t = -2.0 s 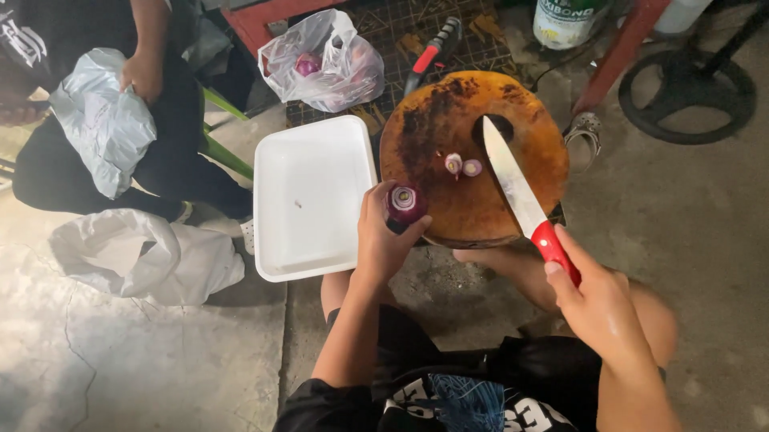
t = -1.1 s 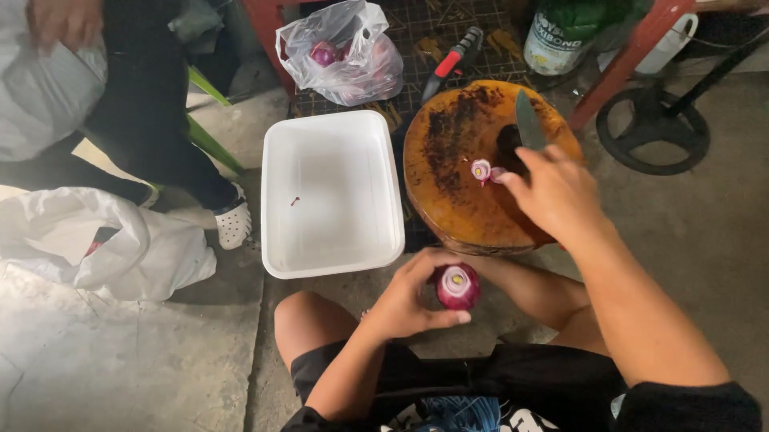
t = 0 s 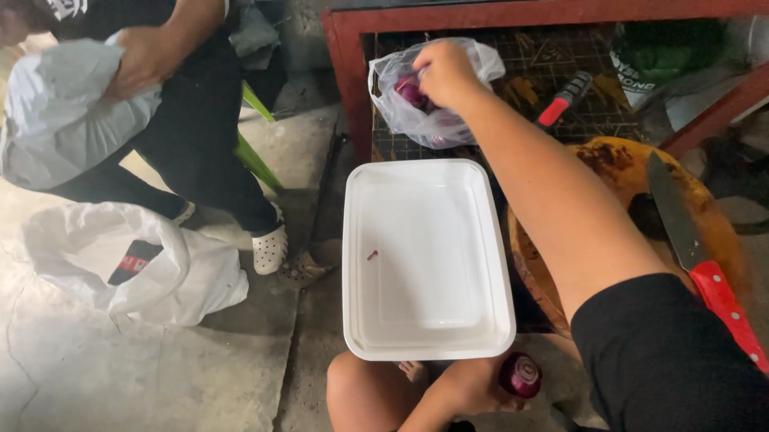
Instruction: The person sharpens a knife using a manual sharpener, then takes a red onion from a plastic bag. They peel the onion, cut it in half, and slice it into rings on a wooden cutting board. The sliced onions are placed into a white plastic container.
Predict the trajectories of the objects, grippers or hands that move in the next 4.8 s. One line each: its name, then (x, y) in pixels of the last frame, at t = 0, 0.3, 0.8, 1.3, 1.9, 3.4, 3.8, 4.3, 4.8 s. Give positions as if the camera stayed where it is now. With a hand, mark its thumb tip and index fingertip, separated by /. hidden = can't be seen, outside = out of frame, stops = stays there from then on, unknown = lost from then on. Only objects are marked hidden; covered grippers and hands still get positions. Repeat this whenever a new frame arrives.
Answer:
red-handled kitchen knife: (694, 254) (708, 263) (729, 276) outside (756, 308) (736, 307) (736, 307) (715, 301) (722, 301)
red onion: (520, 376) (541, 379) (685, 402) (668, 270) (671, 267) hidden (684, 290) stops
left hand: (524, 409)/(526, 353) (545, 415)/(546, 355) outside/(669, 355) (675, 290)/(653, 232) (653, 267)/(641, 232) outside/(747, 223) outside outside outside
right hand: (423, 81)/(412, 70) (483, 102)/(469, 83) (731, 338)/(736, 291) outside outside outside/(746, 311) (765, 409)/(762, 319) (757, 392)/(743, 312) (754, 394)/(750, 316)

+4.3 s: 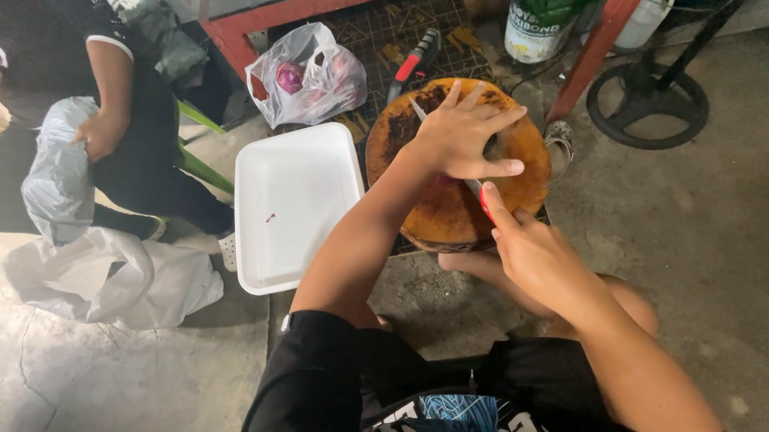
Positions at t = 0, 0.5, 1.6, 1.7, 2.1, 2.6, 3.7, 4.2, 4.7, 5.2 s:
red-handled kitchen knife: (469, 181) (467, 178) (461, 190) (456, 189) (453, 187) (442, 178) (416, 168) stops
red onion: (445, 178) (445, 178) (438, 194) (436, 197) (423, 193) (420, 194) (428, 200) (417, 200) (421, 196) (415, 195)
left hand: (523, 168)/(525, 109) (524, 165)/(528, 105) (443, 168)/(442, 121) (433, 172)/(434, 127) (430, 195)/(407, 144) (428, 218)/(407, 155) (426, 214)/(409, 168) (433, 220)/(397, 170) (427, 223)/(396, 168) (427, 219)/(392, 174)
right hand: (500, 240)/(490, 185) (486, 240)/(490, 186) (490, 234)/(470, 196) (489, 232)/(471, 196) (488, 229)/(482, 199) (473, 219)/(468, 197) (449, 183)/(444, 183) (443, 207)/(435, 192) (446, 199)/(440, 183) (445, 208)/(445, 199)

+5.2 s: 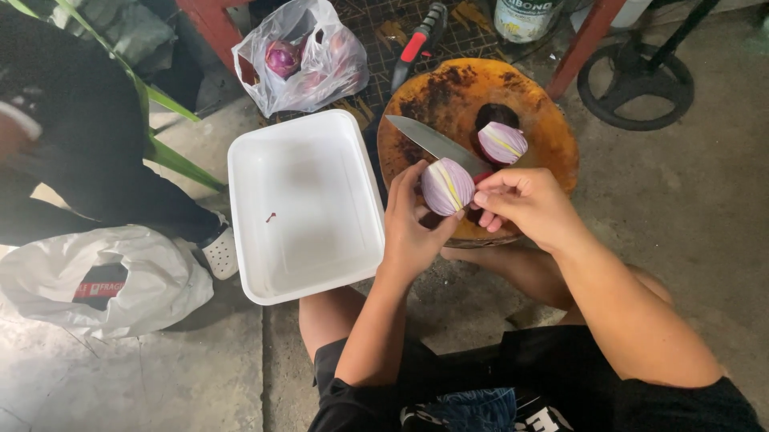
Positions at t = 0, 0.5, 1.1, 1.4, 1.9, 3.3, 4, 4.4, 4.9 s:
red onion: (447, 187) (449, 190) (451, 193) (447, 192) (437, 188) (422, 188) (435, 189) (443, 192) (434, 198)
red onion peel: hidden hidden hidden hidden hidden (455, 184) (460, 209) (477, 194) (468, 194)
left hand: (462, 213)/(422, 164) (453, 208)/(427, 167) (450, 204)/(431, 170) (451, 207)/(426, 169) (457, 217)/(414, 170) (434, 211)/(418, 171) (427, 204)/(431, 174) (453, 215)/(422, 170) (457, 217)/(419, 170)
right hand: (480, 200)/(477, 190) (472, 201)/(466, 199) (472, 200)/(466, 203) (473, 202)/(468, 205) (476, 200)/(472, 202) (465, 190)/(472, 198) (462, 191)/(453, 165) (464, 194)/(463, 167) (461, 197)/(458, 173)

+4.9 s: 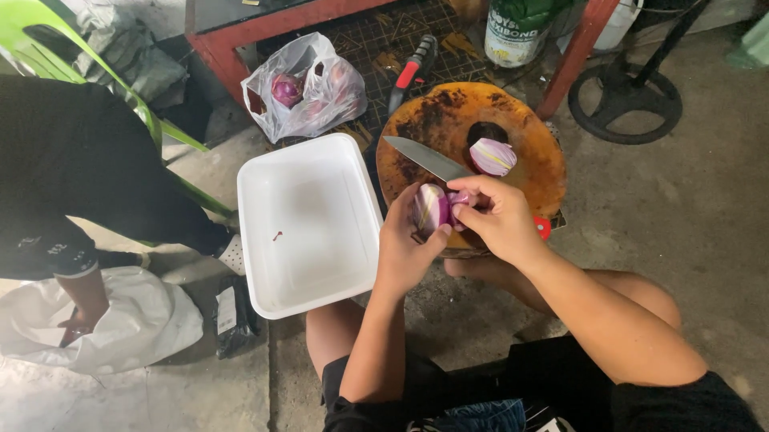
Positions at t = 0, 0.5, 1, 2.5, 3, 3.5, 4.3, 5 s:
red onion: (431, 209) (424, 213) (424, 217) (420, 219) (427, 225) (422, 219) (422, 217) (418, 213)
red onion peel: (464, 204) (454, 205) (461, 209) (471, 201) (486, 192) (472, 193) stops
left hand: (453, 224)/(416, 183) (424, 228)/(422, 188) (426, 242)/(417, 188) (407, 232)/(417, 185) (415, 242)/(426, 195) (396, 218)/(436, 204) (403, 212)/(439, 199) (392, 204)/(437, 194)
right hand: (457, 208)/(453, 185) (459, 199)/(456, 179) (443, 221)/(441, 207) (461, 200)/(449, 190) (459, 192)/(464, 185) (443, 211)/(435, 185) (440, 205)/(443, 197) (447, 206)/(446, 193)

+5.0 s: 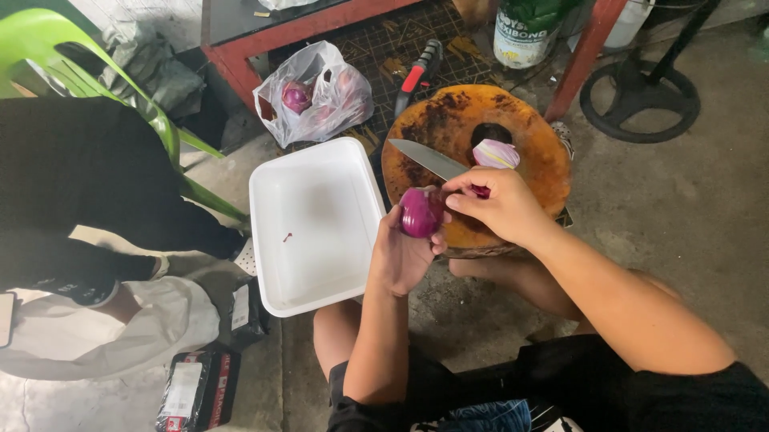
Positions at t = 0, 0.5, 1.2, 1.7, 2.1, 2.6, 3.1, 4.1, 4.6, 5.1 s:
red onion: (421, 212) (417, 210) (423, 213) (413, 210) (415, 214) (417, 216) (424, 231) (416, 221) (422, 221) (423, 225)
red onion peel: (478, 191) (475, 196) (469, 195) (478, 193) (475, 194) (465, 212) (473, 209) hidden hidden hidden
left hand: (395, 204)/(439, 194) (396, 205)/(429, 191) (396, 205)/(440, 198) (385, 203)/(426, 188) (389, 206)/(427, 186) (398, 213)/(413, 184) (410, 234)/(429, 192) (401, 216)/(419, 189) (408, 217)/(418, 186) (409, 219)/(420, 189)
right hand: (449, 205)/(448, 193) (447, 208)/(447, 205) (446, 206)/(444, 197) (454, 203)/(454, 198) (456, 201)/(447, 202) (444, 212)/(438, 206) (445, 230)/(444, 213) (446, 221)/(441, 213) (453, 224)/(450, 224) (451, 223)/(453, 228)

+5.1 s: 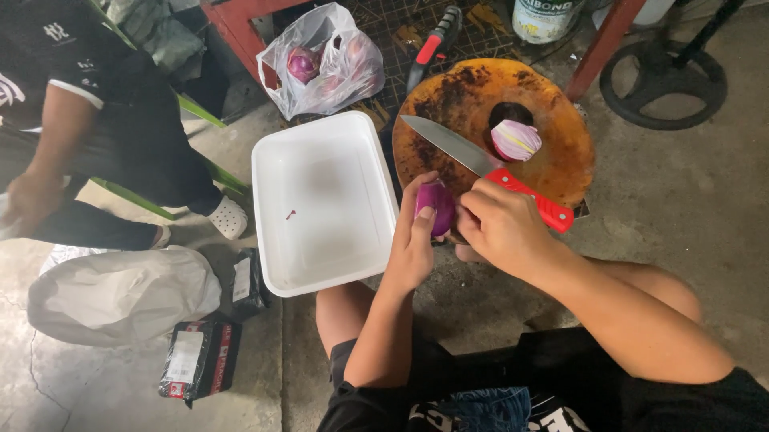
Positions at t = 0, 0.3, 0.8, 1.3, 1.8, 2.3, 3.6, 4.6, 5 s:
red onion: (435, 209) (436, 208) (426, 208) (428, 208) (430, 208) (429, 209) (264, 238) (412, 234) (414, 223)
red onion peel: hidden hidden (494, 210) (491, 209) (488, 208) (485, 211) hidden (295, 79) (295, 79)
left hand: (421, 203)/(434, 171) (419, 203)/(440, 174) (400, 194)/(442, 175) (403, 199)/(438, 175) (411, 200)/(438, 173) (412, 202)/(437, 176) (244, 245)/(267, 210) (408, 232)/(406, 194) (402, 216)/(411, 187)
right hand: (464, 208)/(466, 213) (466, 200)/(470, 210) (465, 206)/(460, 211) (476, 193)/(459, 204) (465, 204)/(456, 197) (453, 211)/(454, 194) (280, 36)/(299, 43) (431, 242)/(394, 192) (499, 211)/(499, 174)

